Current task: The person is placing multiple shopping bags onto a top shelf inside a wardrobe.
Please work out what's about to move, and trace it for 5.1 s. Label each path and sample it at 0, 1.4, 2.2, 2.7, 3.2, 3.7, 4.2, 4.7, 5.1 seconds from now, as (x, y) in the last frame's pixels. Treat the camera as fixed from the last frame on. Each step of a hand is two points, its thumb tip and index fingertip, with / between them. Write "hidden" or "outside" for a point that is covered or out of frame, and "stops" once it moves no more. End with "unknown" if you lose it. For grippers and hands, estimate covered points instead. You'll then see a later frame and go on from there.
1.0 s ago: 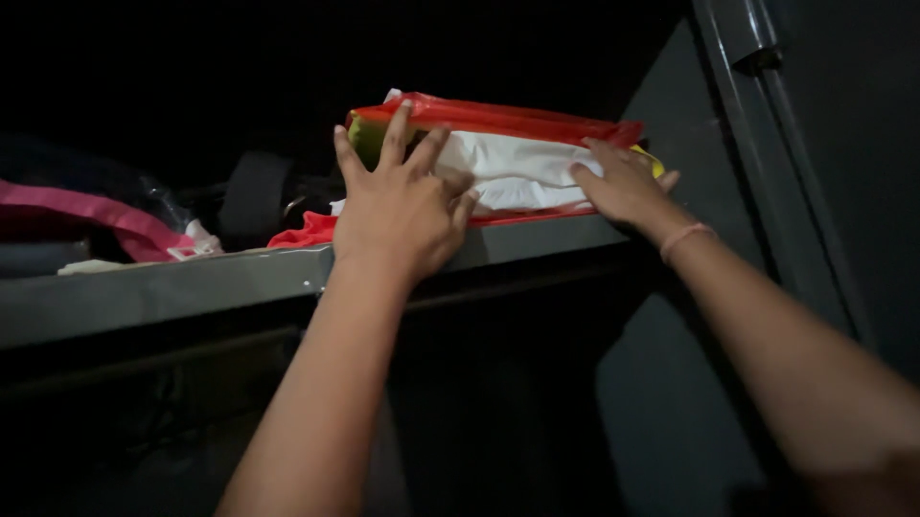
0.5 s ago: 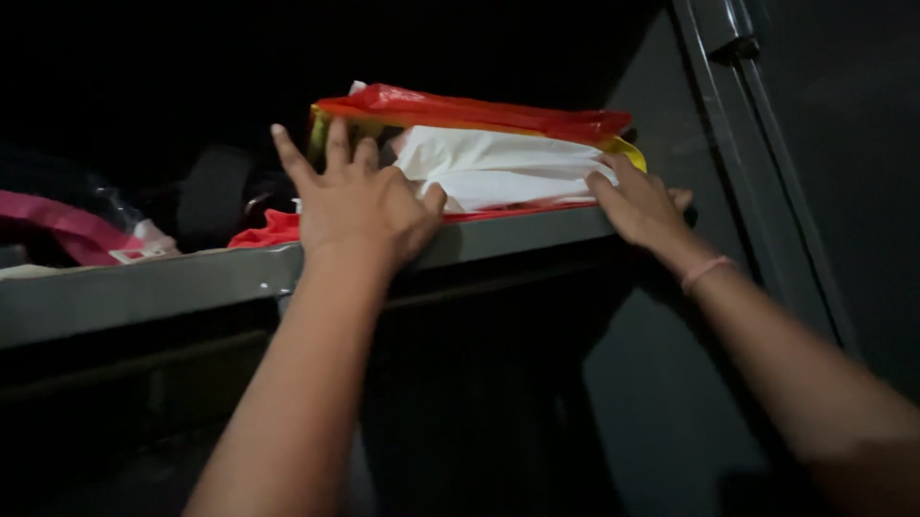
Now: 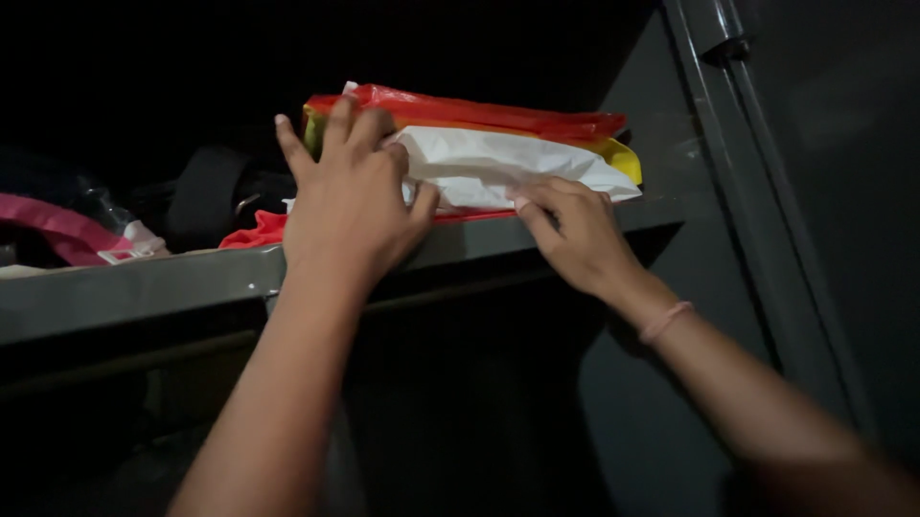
left hand: (425, 187)/(396, 161) (456, 212)/(409, 110) (424, 209)/(380, 112) (453, 180)/(414, 89) (407, 207)/(358, 137) (422, 206)/(353, 125) (408, 203)/(370, 117) (404, 196)/(400, 133) (405, 202)/(400, 146)
right hand: (527, 205)/(518, 198) (554, 185)/(545, 130) (546, 156)/(575, 119) (560, 159)/(567, 124) (464, 211)/(480, 134) (437, 211)/(463, 134) (525, 134)/(557, 85) (543, 149)/(559, 121) (576, 126)/(590, 118)

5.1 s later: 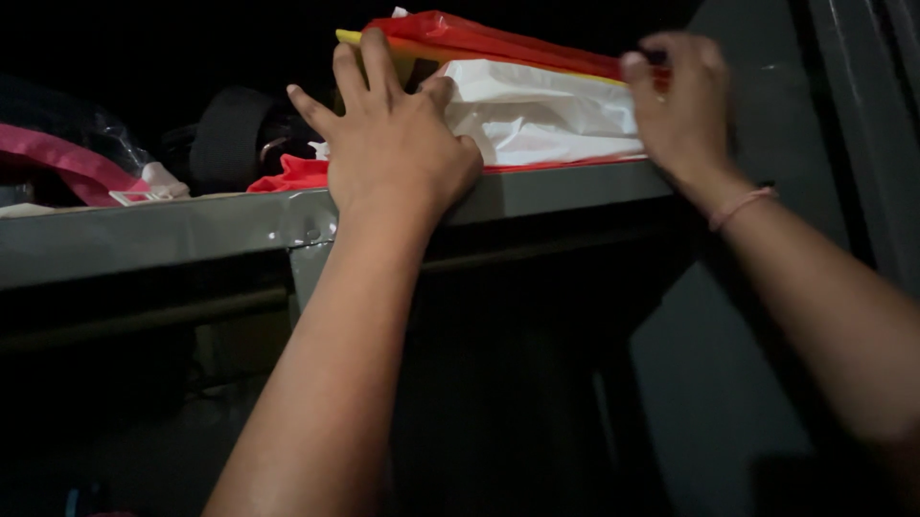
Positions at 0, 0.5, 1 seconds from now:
left hand: (449, 149)/(442, 85) (463, 141)/(451, 76) (472, 155)/(432, 63)
right hand: (643, 61)/(658, 52) (476, 118)/(481, 23) (497, 120)/(491, 49)

